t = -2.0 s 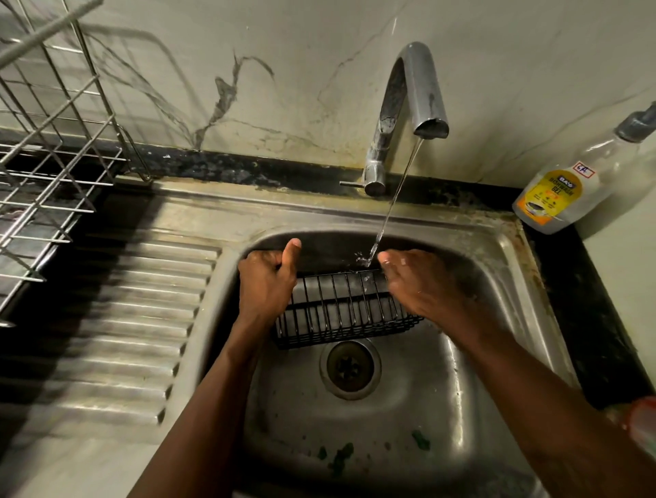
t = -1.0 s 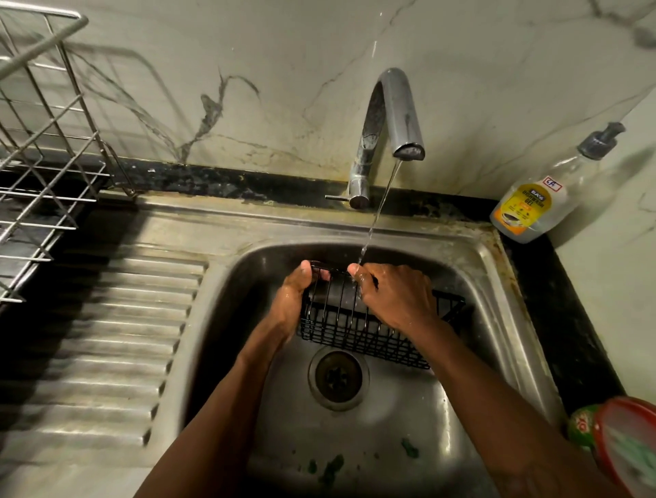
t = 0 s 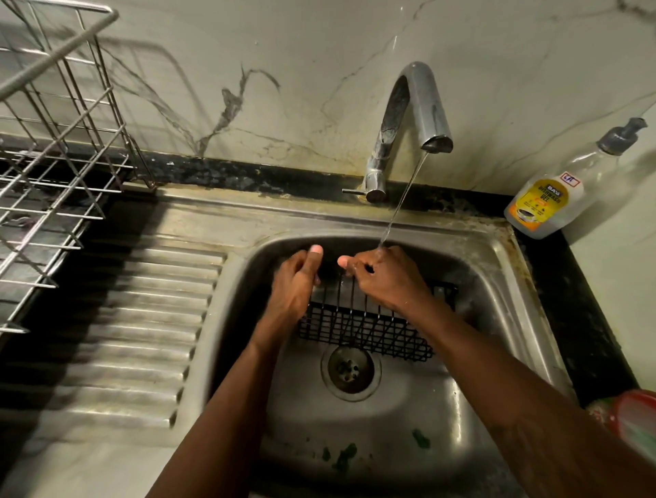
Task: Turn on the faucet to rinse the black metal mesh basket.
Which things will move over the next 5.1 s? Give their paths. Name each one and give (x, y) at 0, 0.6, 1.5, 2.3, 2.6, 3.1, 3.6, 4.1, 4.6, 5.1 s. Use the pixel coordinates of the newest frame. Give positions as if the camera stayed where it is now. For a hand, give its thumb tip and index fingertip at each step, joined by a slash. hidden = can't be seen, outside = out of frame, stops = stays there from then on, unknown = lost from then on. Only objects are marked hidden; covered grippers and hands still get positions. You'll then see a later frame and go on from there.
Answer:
black metal mesh basket: (373, 314) (367, 309) (348, 302) (344, 296) (346, 305) (345, 306) (337, 320) (352, 299) (362, 278) (388, 284)
left hand: (316, 247)/(327, 270) (325, 249)/(319, 276) (346, 251)/(314, 273) (335, 245)/(302, 271) (337, 250)/(308, 271) (331, 252)/(302, 277) (321, 269)/(294, 298) (315, 260)/(280, 302) (326, 221)/(347, 260) (354, 218)/(371, 249)
right hand: (347, 260)/(351, 275) (345, 251)/(357, 276) (365, 280)/(368, 256) (350, 303)/(356, 277) (347, 293)/(359, 257) (355, 283)/(375, 257) (366, 273)/(380, 251) (383, 228)/(389, 241) (342, 214)/(344, 232) (390, 217)/(403, 258)

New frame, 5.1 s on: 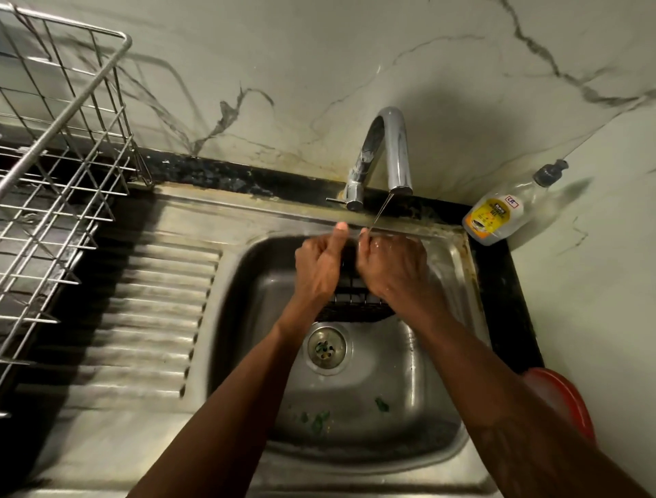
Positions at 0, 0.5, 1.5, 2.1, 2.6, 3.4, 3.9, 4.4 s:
black metal mesh basket: (361, 283) (360, 279) (351, 283) (354, 280) (359, 277) (362, 271) (369, 273) (358, 268)
left hand: (336, 228)/(349, 254) (335, 214)/(337, 255) (318, 213)/(318, 254) (327, 209)/(330, 245) (336, 215)/(336, 246) (317, 199)/(340, 221) (345, 197)/(352, 229) (327, 190)/(328, 228)
right hand: (365, 229)/(375, 262) (368, 222)/(378, 259) (336, 270)/(344, 284) (340, 300)/(344, 254) (323, 266)/(321, 263) (337, 239)/(346, 227) (355, 244)/(361, 231) (331, 239)/(340, 221)

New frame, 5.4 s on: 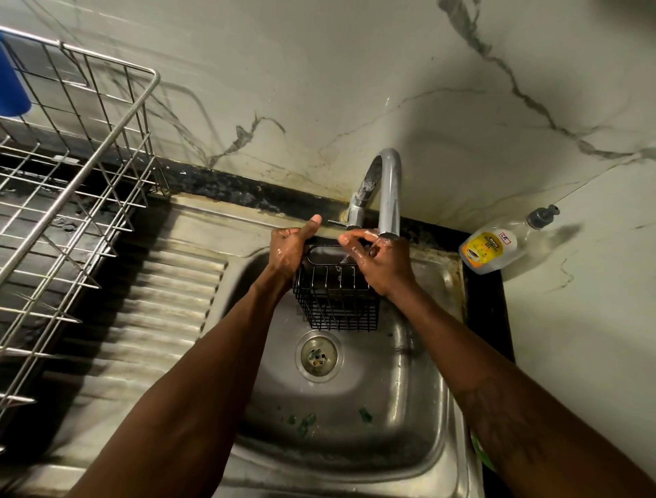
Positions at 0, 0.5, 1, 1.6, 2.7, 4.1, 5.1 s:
black metal mesh basket: (339, 287) (351, 295) (342, 296) (347, 304) (349, 293) (343, 292) (338, 304)
left hand: (320, 222)/(322, 237) (346, 231)/(342, 259) (313, 239)/(315, 256) (302, 258)/(304, 268) (312, 234)/(319, 250) (305, 234)/(310, 247) (298, 252)/(297, 264)
right hand: (344, 239)/(348, 236) (348, 227)/(352, 256) (334, 257)/(338, 254) (346, 259)/(342, 282) (328, 239)/(323, 248) (321, 240)/(316, 251) (356, 273)/(380, 300)

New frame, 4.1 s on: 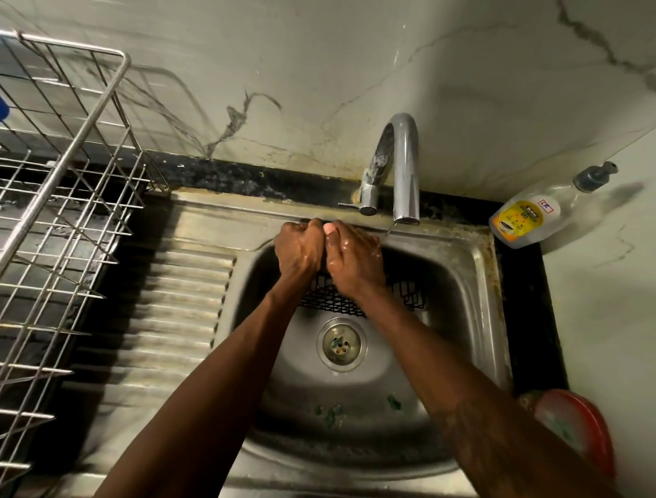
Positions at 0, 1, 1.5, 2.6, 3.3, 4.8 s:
left hand: (314, 221)/(320, 235) (308, 241)/(309, 253) (336, 231)/(340, 258) (330, 226)/(336, 245) (325, 230)/(335, 246) (327, 217)/(325, 249)
right hand: (332, 227)/(328, 238) (374, 259)/(402, 286) (349, 229)/(353, 245) (350, 228)/(362, 239) (337, 233)/(340, 244) (349, 192)/(364, 225)

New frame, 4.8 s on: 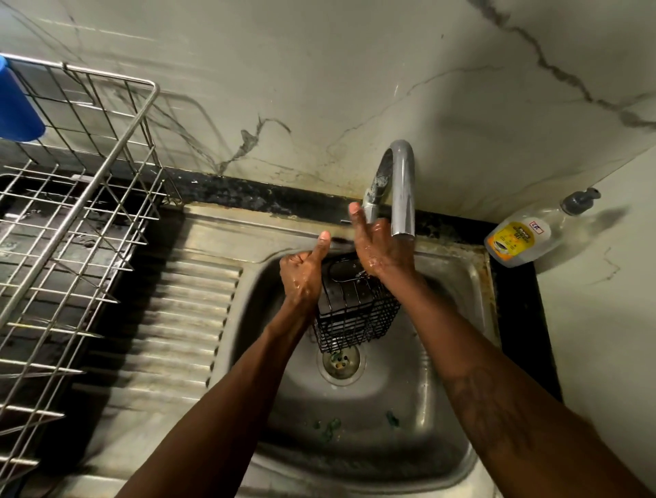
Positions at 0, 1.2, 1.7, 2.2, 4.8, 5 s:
black metal mesh basket: (355, 300) (348, 313) (350, 311) (347, 304) stops
left hand: (330, 232)/(328, 263) (300, 260)/(284, 297) (295, 254)/(286, 285) (294, 250)/(290, 283) unknown
right hand: (351, 210)/(365, 241) (364, 268)/(358, 281) (355, 258)/(360, 274) (349, 262)/(369, 272) (361, 269)/(374, 279) (348, 265)/(357, 274)

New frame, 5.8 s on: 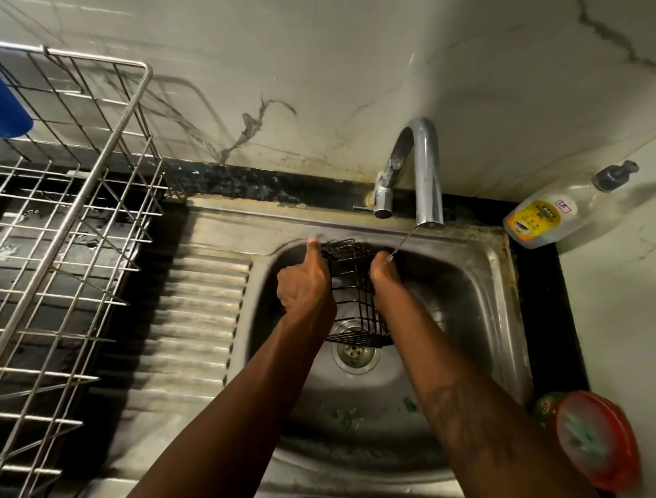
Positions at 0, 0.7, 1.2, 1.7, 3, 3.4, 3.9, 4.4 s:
black metal mesh basket: (354, 293) (351, 302) (356, 294) (359, 297) (366, 315) (368, 313) (363, 310) (368, 320)
chrome faucet lever handle: (371, 211) (371, 211) (371, 211) (371, 211) (371, 211) (371, 211) (385, 212) (386, 213)
left hand: (313, 239)/(298, 273) (308, 250)/(299, 283) (321, 242)/(305, 275) (315, 243)/(303, 277) (359, 241)/(362, 247) (372, 219)/(371, 219) (390, 218)/(389, 207) (397, 271)/(398, 272)
right hand: (382, 249)/(372, 267) (374, 256)/(379, 278) (383, 237)/(372, 263) (368, 252)/(382, 257) (418, 296)/(409, 316) (416, 296)/(413, 307) (406, 292)/(417, 281) (415, 292)/(424, 278)

